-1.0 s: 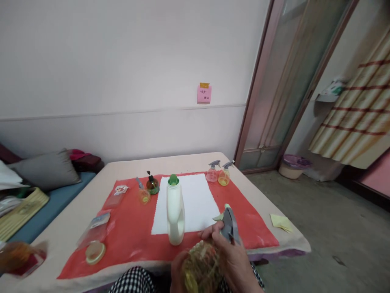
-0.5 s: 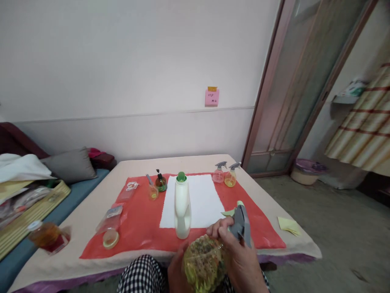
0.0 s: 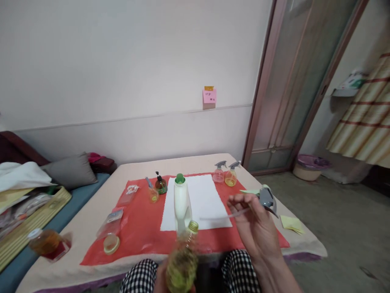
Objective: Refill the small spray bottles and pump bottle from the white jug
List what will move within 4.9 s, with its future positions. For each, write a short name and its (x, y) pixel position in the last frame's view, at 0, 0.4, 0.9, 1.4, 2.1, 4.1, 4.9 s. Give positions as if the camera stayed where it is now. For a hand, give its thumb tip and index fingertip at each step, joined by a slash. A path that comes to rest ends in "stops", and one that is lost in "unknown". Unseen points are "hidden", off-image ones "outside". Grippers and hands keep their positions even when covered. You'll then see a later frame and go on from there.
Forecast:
yellow spray bottle: (183, 260) (163, 196) (168, 186) (172, 178) (179, 168) (178, 249) (202, 258)
grey spray head with tube: (265, 199) (237, 220) (234, 224) (233, 225) (234, 225) (204, 225) (217, 217)
left hand: (177, 249)/(188, 260) (161, 198)/(153, 194) (170, 189)/(161, 180) (177, 181)/(169, 171) (183, 169)/(176, 161) (162, 241)/(168, 239) outside/(191, 268)
right hand: (252, 196)/(248, 201) (231, 215)/(227, 216) (230, 220)/(225, 222) (228, 221)/(224, 223) (228, 221)/(224, 223) (201, 230)/(191, 222) (215, 214)/(211, 226)

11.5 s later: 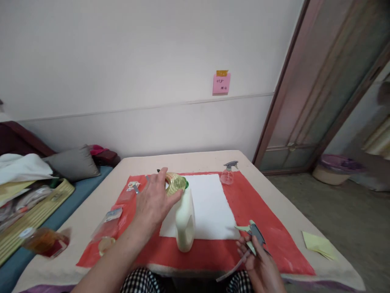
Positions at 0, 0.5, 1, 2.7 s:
yellow spray bottle: (174, 184) (179, 167) (162, 180) (191, 273)
grey spray head with tube: (254, 234) (258, 239) (260, 235) (220, 225)
left hand: (177, 186)/(166, 170) (184, 168)/(174, 161) (166, 181)/(155, 170) outside/(189, 251)
right hand: (252, 235)/(246, 233) (255, 238)/(250, 239) (254, 234)/(249, 227) (229, 230)/(221, 228)

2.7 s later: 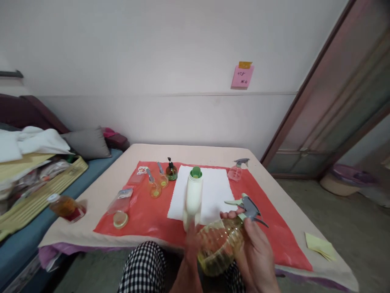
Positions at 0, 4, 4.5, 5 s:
yellow spray bottle: (219, 244) (151, 204) stops
grey spray head with tube: (249, 208) (144, 192) stops
pink spray bottle: (235, 173) (219, 284) (210, 270) (184, 210)
grey spray head with tube: (241, 162) (261, 247) (248, 225) (297, 209)
right hand: (248, 216)/(238, 214) (242, 250)/(231, 248) (231, 225)/(223, 223) (283, 205)/(268, 200)

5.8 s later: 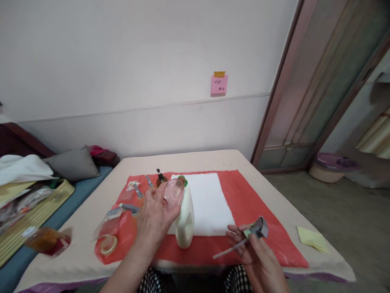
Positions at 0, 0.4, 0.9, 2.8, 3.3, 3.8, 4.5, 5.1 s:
pink spray bottle: (173, 192) (178, 176) (181, 171) (163, 212) (162, 216) (161, 220) (171, 264) (172, 262)
grey spray head with tube: (258, 229) (266, 233) (273, 238) (237, 228) (233, 224) (232, 222) (239, 256) (204, 256)
left hand: (175, 201)/(164, 183) (183, 179)/(174, 168) (184, 168)/(177, 164) (169, 216)/(157, 209) unknown
right hand: (251, 231)/(240, 228) (260, 236)/(246, 232) (266, 239)/(251, 234) (228, 228)/(225, 227) (224, 224)/(222, 223) (219, 224)/(216, 217) (213, 264)/(209, 244) (181, 261)/(184, 247)

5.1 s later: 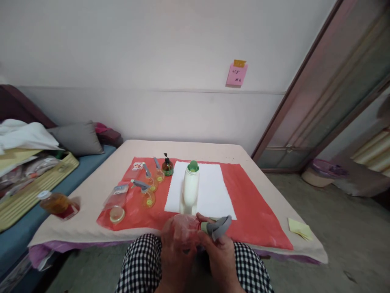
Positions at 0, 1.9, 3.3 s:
pink spray bottle: (184, 232) (194, 235) (164, 222)
grey spray head with tube: (218, 227) (222, 198) (159, 207)
left hand: (185, 237)/(179, 221) (198, 248)/(186, 222) (171, 224)/(159, 212)
right hand: (199, 229)/(198, 219) (216, 205)/(210, 201) (191, 212)/(195, 204)

